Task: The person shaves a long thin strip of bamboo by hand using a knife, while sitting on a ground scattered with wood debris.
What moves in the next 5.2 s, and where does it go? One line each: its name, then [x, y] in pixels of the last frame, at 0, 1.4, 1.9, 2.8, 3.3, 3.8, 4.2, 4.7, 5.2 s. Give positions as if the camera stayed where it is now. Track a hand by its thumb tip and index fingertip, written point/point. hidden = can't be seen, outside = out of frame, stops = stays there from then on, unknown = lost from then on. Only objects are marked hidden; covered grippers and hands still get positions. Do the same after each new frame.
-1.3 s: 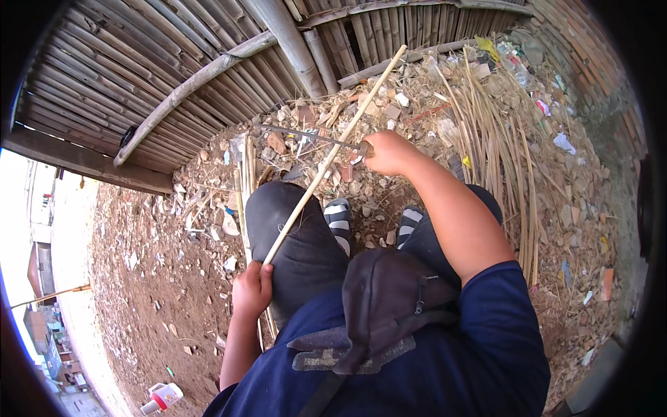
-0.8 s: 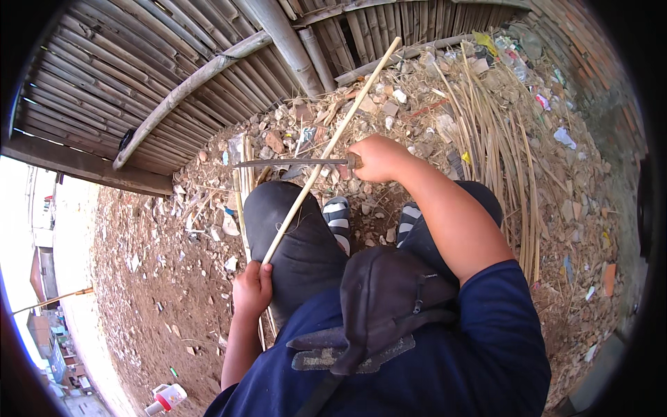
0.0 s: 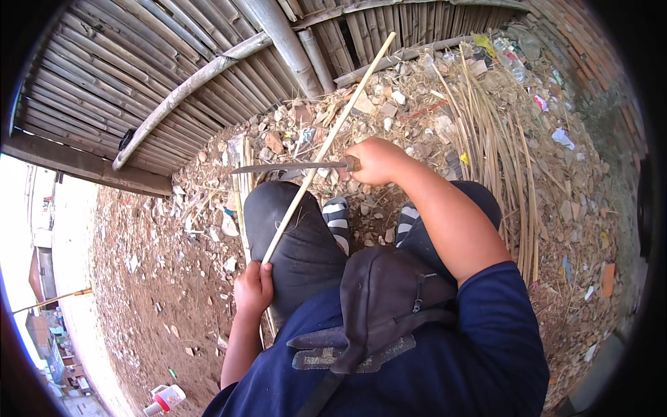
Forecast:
long thin bamboo strip: [322, 152] [318, 141] [318, 139] [321, 150] [324, 158] [327, 164] [326, 160] stops
long-bladed knife: [299, 166] [291, 199] [290, 206] [295, 177] [303, 163] [339, 128] [318, 145] [308, 149] [308, 150]
right hand: [355, 177]/[356, 167] [354, 190]/[350, 185] [352, 193]/[346, 184] [362, 176]/[360, 168] [361, 174]/[361, 167] [369, 153]/[371, 148] [363, 168]/[364, 162] stops

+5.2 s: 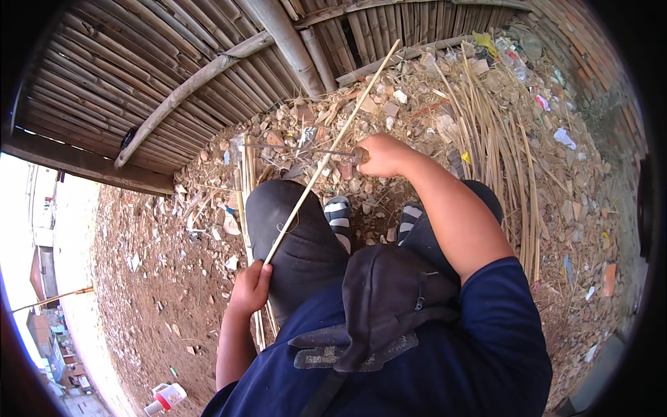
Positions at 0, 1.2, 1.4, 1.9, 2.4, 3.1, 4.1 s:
long thin bamboo strip: [327, 156] [324, 146] [326, 150] [323, 148] [322, 146] [327, 150] [324, 143]
long-bladed knife: [307, 149] [297, 150] [300, 151] [303, 137] [295, 154] [309, 130] [302, 134]

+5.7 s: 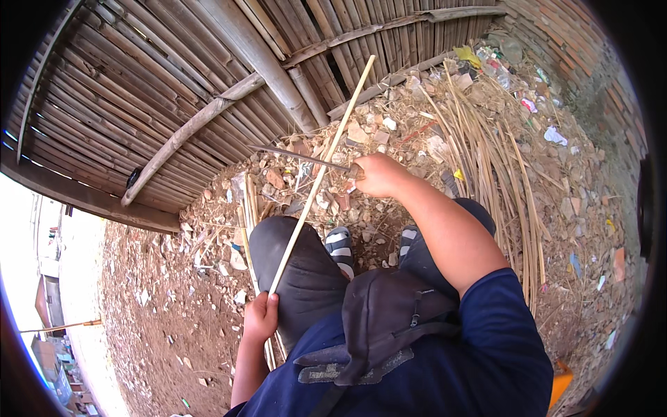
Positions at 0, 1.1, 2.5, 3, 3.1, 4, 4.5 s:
long-bladed knife: [308, 158] [301, 180] [295, 217] [295, 211] [295, 211] [313, 155] [319, 148]
right hand: [360, 183]/[360, 177] [359, 192]/[357, 186] [353, 204]/[349, 198] [355, 200]/[350, 193] [355, 199]/[350, 194] [361, 182]/[362, 174] [362, 178]/[361, 171]

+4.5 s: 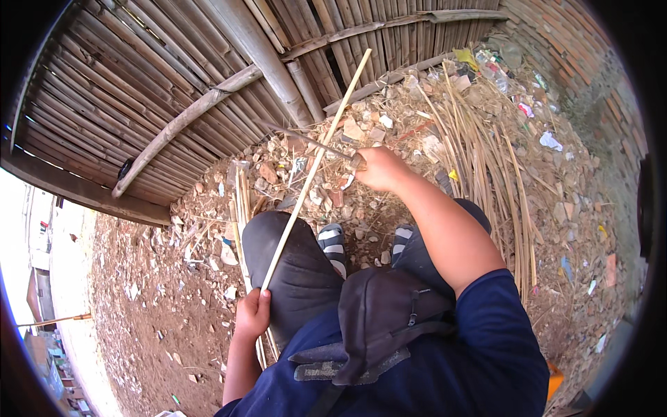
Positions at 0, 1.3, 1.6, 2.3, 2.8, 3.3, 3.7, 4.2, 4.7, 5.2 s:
long-bladed knife: [316, 143] [286, 202] [321, 133] [318, 135] [293, 187] [300, 159] [298, 160] [299, 160] [302, 171] [303, 158]
right hand: [359, 175]/[358, 168] [346, 200]/[345, 194] [363, 170]/[363, 162] [362, 170]/[363, 161] [353, 195]/[349, 186] [357, 184]/[356, 175] [356, 184]/[355, 172] [358, 182]/[356, 170] [359, 186]/[354, 178] [357, 182]/[355, 177]

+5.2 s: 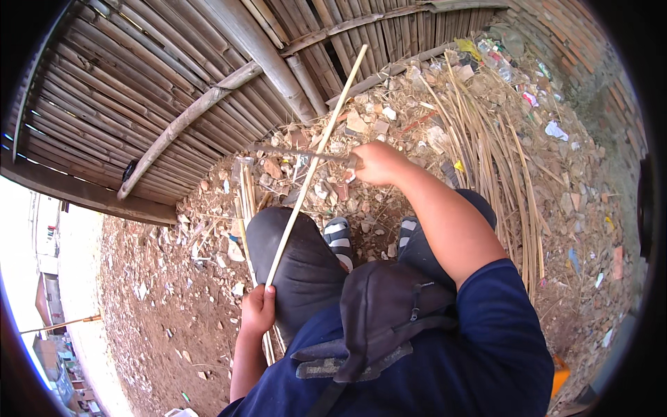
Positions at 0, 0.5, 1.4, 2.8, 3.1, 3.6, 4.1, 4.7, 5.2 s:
long thin bamboo strip: [313, 168] [332, 199] [328, 186] [318, 179] [315, 177] [313, 176] [313, 181] [324, 185] [325, 182]
long-bladed knife: [304, 153] [315, 182] [308, 177] [343, 109] [302, 185] [302, 152] [310, 147] [299, 185] [300, 164]
left hand: [271, 287]/[267, 303] [273, 317]/[268, 328] [274, 316]/[268, 324] [276, 312]/[272, 320] stops
right hand: [360, 175]/[358, 171] [371, 189]/[366, 179] [369, 182]/[369, 177] [375, 147]/[377, 137] [365, 182]/[363, 175] [367, 175]/[365, 165] [365, 172]/[366, 165] [361, 185]/[361, 177] [365, 178]/[365, 170]

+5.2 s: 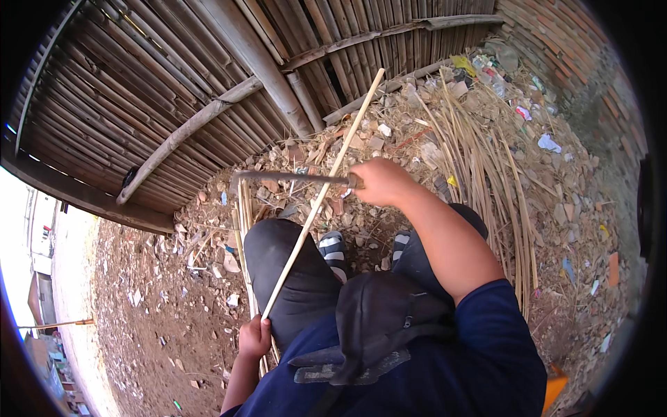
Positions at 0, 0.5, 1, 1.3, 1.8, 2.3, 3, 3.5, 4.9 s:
long thin bamboo strip: [322, 195] [312, 196] [247, 257] [249, 262] [255, 261] hidden hidden hidden hidden
long-bladed knife: [299, 177] [416, 80] [423, 87] [414, 85] [386, 91] [402, 98] [498, 237] [489, 267] [492, 271]
left hand: [267, 319]/[264, 328] [255, 319]/[253, 328] [258, 340]/[260, 347] [261, 340]/[263, 346] [272, 340]/[265, 341] [279, 337]/[269, 336] [265, 327]/[252, 326] [257, 328]/[244, 323] [264, 324]/[256, 321]
right hand: [361, 192]/[361, 184] [404, 128]/[410, 130] [408, 128]/[414, 130] [403, 133]/[412, 135] [385, 139]/[393, 141] [423, 150]/[436, 145] [490, 267]/[500, 265] [484, 293]/[491, 290] [484, 302]/[490, 297]

